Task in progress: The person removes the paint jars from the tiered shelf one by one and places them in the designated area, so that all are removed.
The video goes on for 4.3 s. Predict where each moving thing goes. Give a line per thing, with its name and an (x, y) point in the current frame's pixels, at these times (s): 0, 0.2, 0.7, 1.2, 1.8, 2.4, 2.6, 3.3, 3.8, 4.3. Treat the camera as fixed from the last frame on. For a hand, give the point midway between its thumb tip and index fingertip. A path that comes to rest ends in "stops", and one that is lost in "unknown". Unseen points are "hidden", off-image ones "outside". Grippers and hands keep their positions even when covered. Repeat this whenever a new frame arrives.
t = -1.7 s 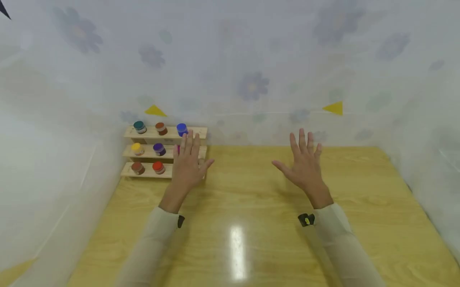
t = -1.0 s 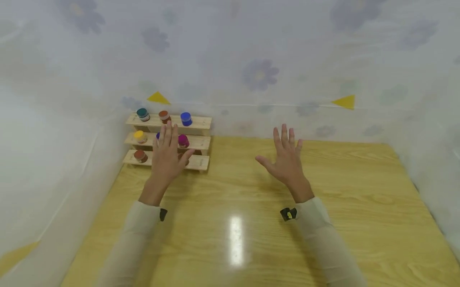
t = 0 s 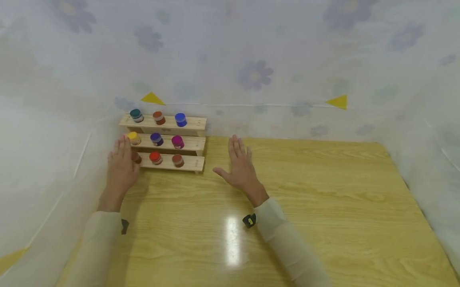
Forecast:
left hand: (132, 149) (128, 151) (125, 158) (126, 163) (128, 166) (129, 167) (129, 165) (128, 168) stops
right hand: (224, 153) (217, 156) (201, 163) (194, 170) (189, 175) unknown

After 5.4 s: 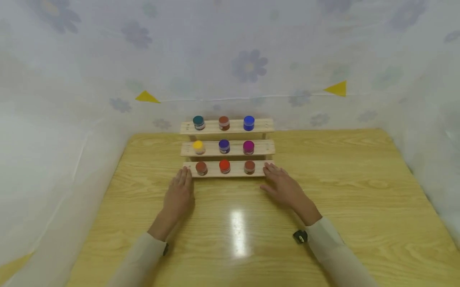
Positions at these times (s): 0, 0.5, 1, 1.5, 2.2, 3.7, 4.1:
left hand: (192, 180) (192, 179) (190, 179) (190, 179) (190, 179) (191, 132) (198, 122)

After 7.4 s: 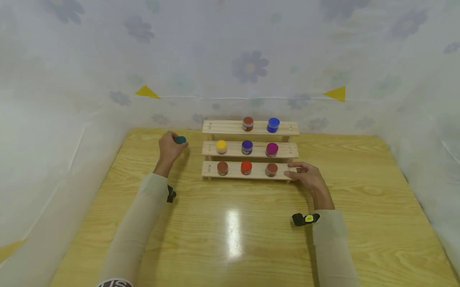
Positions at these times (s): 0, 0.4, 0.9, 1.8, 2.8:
teal paint jar: (180, 142) (180, 148) (182, 151) (184, 152) hidden
left hand: (184, 140) (184, 147) (185, 150) (188, 143) (209, 125)

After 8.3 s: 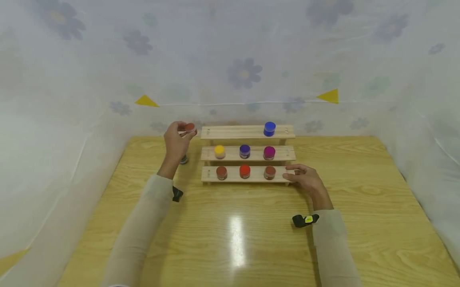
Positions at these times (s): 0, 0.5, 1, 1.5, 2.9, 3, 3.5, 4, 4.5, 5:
reddish-brown paint jar: (190, 129) (183, 135) (177, 142) (172, 148) (173, 158) stops
left hand: (193, 128) (185, 135) (178, 140) (173, 146) (174, 156) (175, 157) (174, 155) (173, 148) (178, 138) (187, 129)

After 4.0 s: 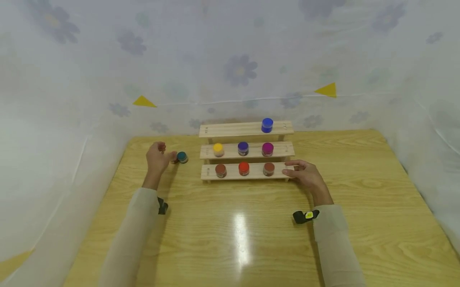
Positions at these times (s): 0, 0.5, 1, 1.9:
left hand: (172, 147) (176, 137) (185, 129) (208, 116)

